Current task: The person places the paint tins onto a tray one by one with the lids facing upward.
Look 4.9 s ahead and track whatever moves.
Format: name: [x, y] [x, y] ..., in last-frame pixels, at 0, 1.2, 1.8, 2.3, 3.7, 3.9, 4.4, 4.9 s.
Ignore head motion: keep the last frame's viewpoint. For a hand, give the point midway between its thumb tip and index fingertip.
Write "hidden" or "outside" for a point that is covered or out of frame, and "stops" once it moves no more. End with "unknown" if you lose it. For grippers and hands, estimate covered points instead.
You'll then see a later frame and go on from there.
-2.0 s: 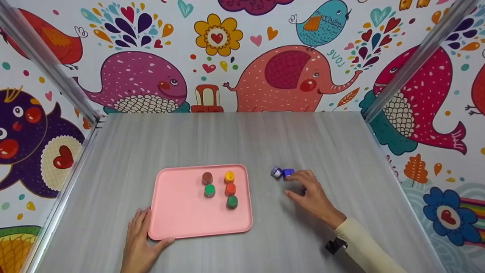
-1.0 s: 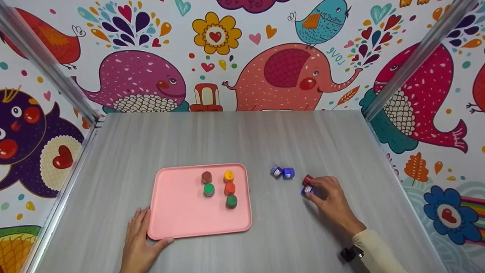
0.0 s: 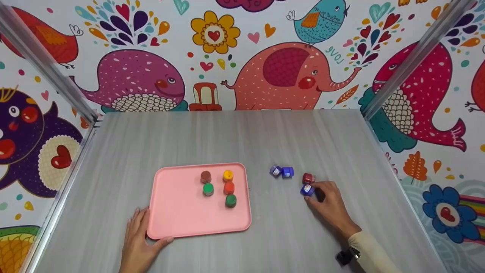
dark blue paint tin: [307, 190] [297, 188] [273, 186] [244, 188] [212, 201] stops
right hand: [308, 196] [297, 193] [271, 192] [242, 194] [211, 205] [222, 198] [257, 185] [276, 182]

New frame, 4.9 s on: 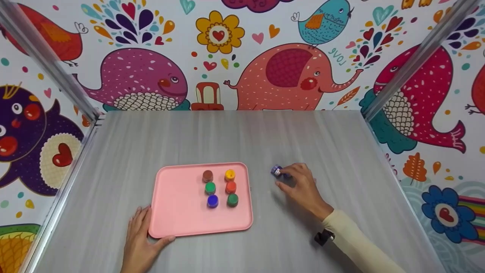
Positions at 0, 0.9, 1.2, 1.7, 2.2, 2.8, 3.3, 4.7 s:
purple paint tin: [277, 171] [277, 171] [278, 171] [278, 169] [270, 168] [248, 183] [216, 193] [179, 205]
right hand: [278, 181] [277, 176] [276, 176] [277, 175] [268, 174] [244, 189] [215, 199] [177, 209]

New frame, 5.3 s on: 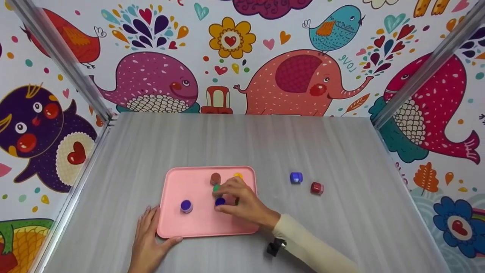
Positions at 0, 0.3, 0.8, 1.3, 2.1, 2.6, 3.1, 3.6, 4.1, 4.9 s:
dark red paint tin: [317, 188] [317, 188] [317, 188] [317, 188] [318, 188] [317, 188] [307, 185] [277, 177] [250, 177] [213, 179]
right hand: [215, 206] [245, 199] [296, 189] [318, 193] [317, 193] [315, 194] [304, 191] [274, 184] [249, 183] [209, 185]

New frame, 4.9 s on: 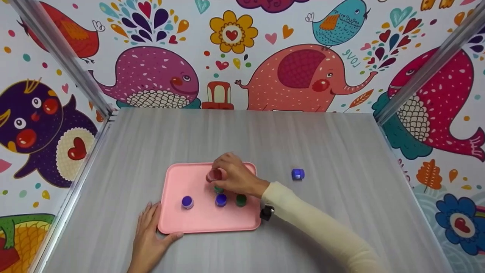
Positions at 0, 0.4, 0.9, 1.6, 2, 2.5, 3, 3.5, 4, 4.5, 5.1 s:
dark red paint tin: [214, 175] [199, 181] [194, 183] stops
bright blue paint tin: [298, 174] [298, 174] [298, 174] [298, 174] [298, 174] [298, 174] [298, 174] [298, 174] [297, 173] [287, 172] [263, 165]
right hand: [211, 182] [199, 187] [192, 189] [216, 176] [256, 171] [289, 173] [299, 178] [298, 178] [297, 178] [285, 177] [260, 169]

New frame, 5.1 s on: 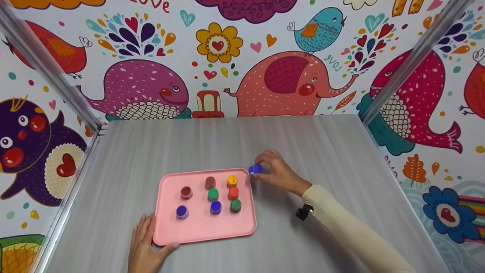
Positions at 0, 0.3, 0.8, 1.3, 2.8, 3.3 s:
bright blue paint tin: [255, 170] [244, 168] [231, 168] [210, 174] [188, 180] [188, 180]
right hand: [253, 174] [241, 173] [229, 174] [208, 179] [198, 176] [241, 168]

